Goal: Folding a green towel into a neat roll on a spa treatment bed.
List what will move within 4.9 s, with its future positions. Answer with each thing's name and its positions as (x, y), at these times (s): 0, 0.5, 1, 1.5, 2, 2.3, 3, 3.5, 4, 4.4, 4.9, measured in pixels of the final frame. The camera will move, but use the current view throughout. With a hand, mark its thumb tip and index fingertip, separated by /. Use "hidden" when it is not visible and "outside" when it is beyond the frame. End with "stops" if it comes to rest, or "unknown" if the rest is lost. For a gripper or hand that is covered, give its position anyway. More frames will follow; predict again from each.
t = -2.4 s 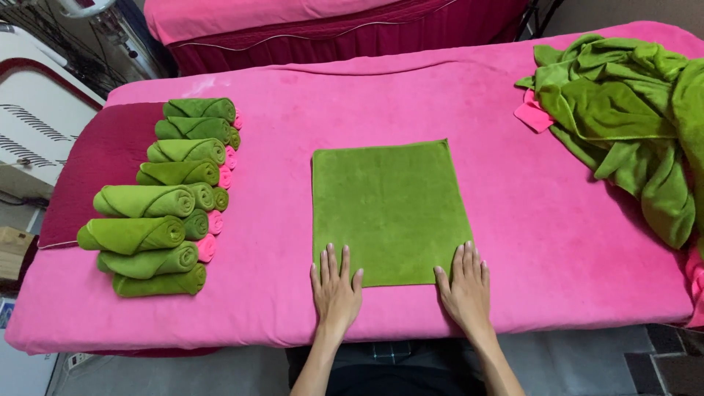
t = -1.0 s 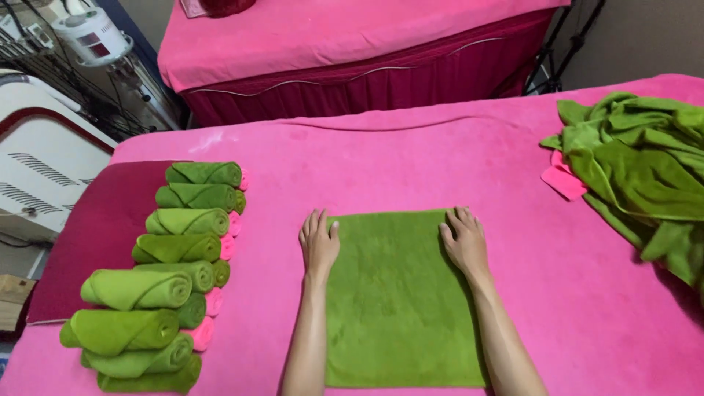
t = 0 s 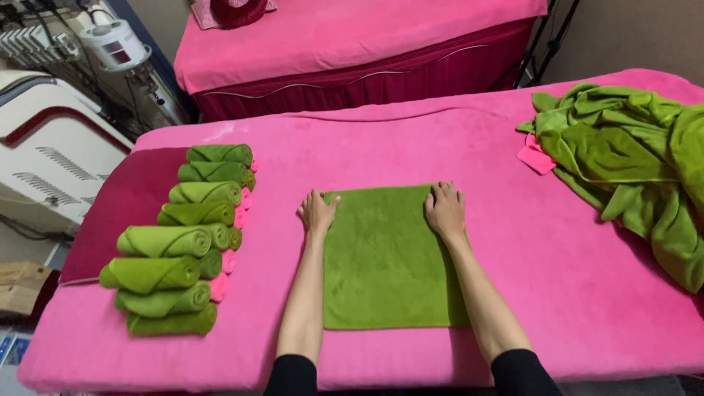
left hand: (340, 198)/(324, 195) (338, 200)/(330, 195) (335, 188)/(332, 189) (342, 193)/(335, 190) (350, 190)/(344, 191) (351, 192)/(346, 194) (358, 195)/(352, 194) (372, 200)/(366, 200) (383, 229)/(383, 223) (389, 257)/(397, 244) (397, 266)/(407, 255)
right hand: (429, 193)/(433, 184) (423, 196)/(429, 185) (420, 196)/(425, 186) (411, 195)/(411, 182) (320, 247)/(317, 252) (314, 254)/(311, 263) (359, 216)/(354, 220) (389, 193)/(384, 193) (408, 183)/(407, 181) (412, 184)/(412, 177) (412, 185)/(415, 176)

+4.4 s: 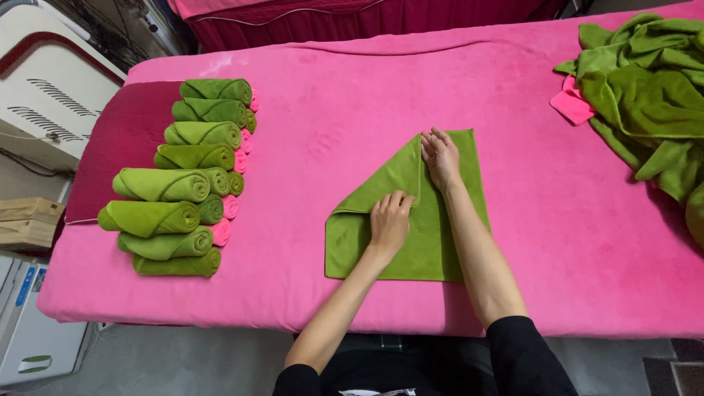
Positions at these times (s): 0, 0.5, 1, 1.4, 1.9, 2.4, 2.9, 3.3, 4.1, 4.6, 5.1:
left hand: (401, 213)/(411, 201) (408, 224)/(420, 213) (414, 222)/(425, 215) (396, 249)/(390, 244) (381, 245)/(374, 228) (391, 235)/(382, 222) (392, 231)/(382, 231) (403, 221)/(395, 221) (365, 248)/(361, 236) (359, 222)/(359, 211) (339, 225)/(338, 221)
right hand: (432, 134)/(433, 126) (432, 135)/(436, 125) (423, 135)/(428, 123) (392, 148)/(392, 133) (423, 137)/(411, 131) (425, 136)/(411, 131) (421, 137)/(408, 132) (419, 138)/(406, 133) (374, 166)/(386, 143) (366, 184)/(365, 162) (425, 141)/(433, 130)

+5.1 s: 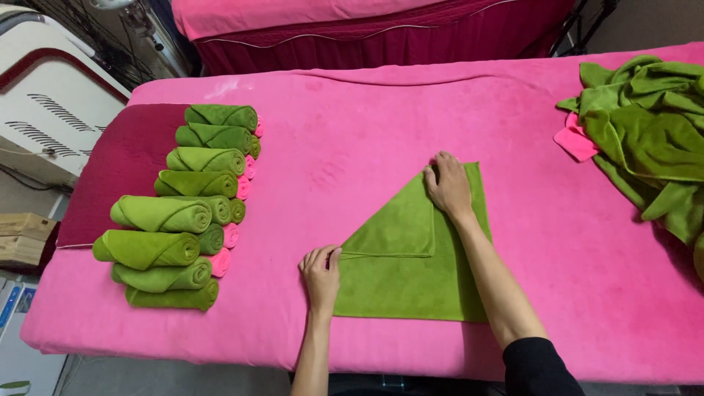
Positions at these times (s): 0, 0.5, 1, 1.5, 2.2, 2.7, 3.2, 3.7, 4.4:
left hand: (341, 250)/(339, 246) (332, 250)/(335, 246) (336, 247)/(340, 245) (332, 248)/(336, 244) (364, 273)/(341, 250) (356, 266)/(324, 247) (499, 345)/(502, 316) (494, 323)/(507, 308) (478, 215)/(475, 190)
right hand: (427, 168)/(435, 157) (425, 168)/(427, 163) (424, 167)/(426, 162) (424, 166)/(426, 161) (425, 167)/(426, 161) (424, 166)/(425, 161) (497, 224)/(495, 210) (558, 310)/(544, 286) (506, 286)/(493, 266)

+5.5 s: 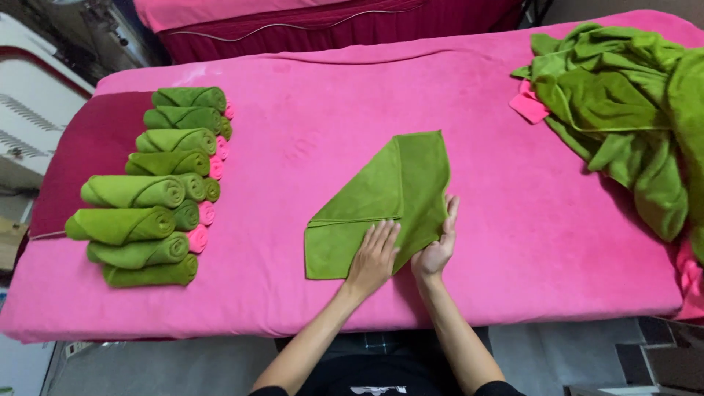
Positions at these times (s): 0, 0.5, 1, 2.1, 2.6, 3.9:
left hand: (399, 249)/(401, 225) (377, 295)/(372, 265) (361, 289)/(358, 272) (355, 181)/(349, 173) stops
right hand: (450, 221)/(460, 199) (416, 196)/(426, 178) (380, 177)/(398, 168) (414, 171)/(416, 160) (416, 174)/(421, 164) (433, 171)/(443, 173)

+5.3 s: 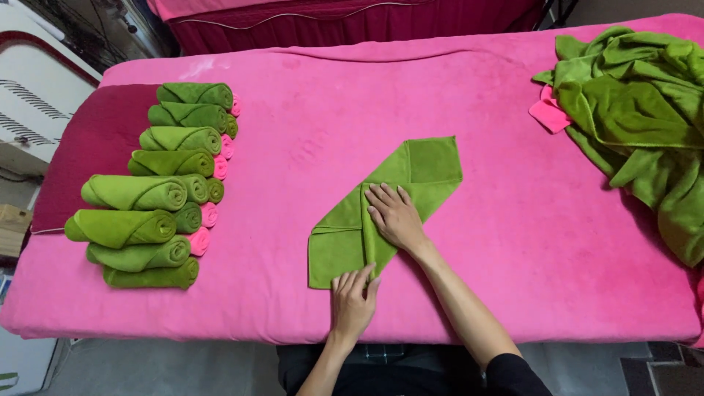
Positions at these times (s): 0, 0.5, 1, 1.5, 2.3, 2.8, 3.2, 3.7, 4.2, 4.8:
left hand: (378, 278)/(374, 264) (381, 283)/(374, 269) (403, 281)/(398, 257) (409, 252)/(397, 221) (384, 210)/(366, 189) (367, 212)/(358, 196) (374, 300)/(364, 269) (371, 285)/(376, 263) (355, 278)/(364, 258) (363, 283)/(367, 270)
right hand: (368, 209)/(365, 189) (356, 215)/(364, 184) (368, 202)/(367, 182) (407, 181)/(405, 169) (423, 178)/(428, 166) (367, 186)/(368, 171) (397, 197)/(391, 184) (404, 251)/(389, 210) (396, 239)/(390, 206) (406, 228)/(397, 217)

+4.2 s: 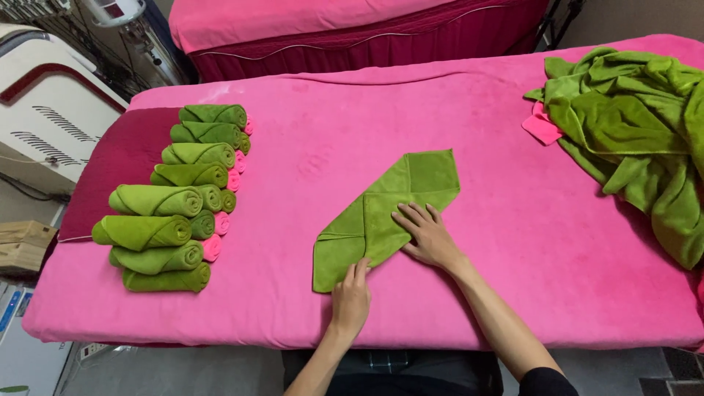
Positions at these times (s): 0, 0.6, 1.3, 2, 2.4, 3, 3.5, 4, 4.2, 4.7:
green square towel: (384, 220) (385, 221) (384, 209) (373, 233) (379, 226) (387, 217) (390, 233) stops
left hand: (358, 279)/(367, 259) (366, 285)/(370, 271) (329, 232)/(339, 226) (389, 146)/(390, 148) (398, 154)/(402, 144) (380, 272)/(367, 254) (373, 303)/(367, 281) (357, 231)/(347, 217) (361, 174)/(352, 162) (392, 138)/(398, 130)
right hand: (397, 243)/(391, 211) (407, 232)/(398, 221) (395, 236)/(390, 222) (387, 208)/(390, 211) (396, 201)/(397, 204) (406, 198)/(409, 194) (414, 223)/(416, 219) (410, 160)/(416, 165) (414, 156)/(415, 160) (418, 155)/(417, 153)

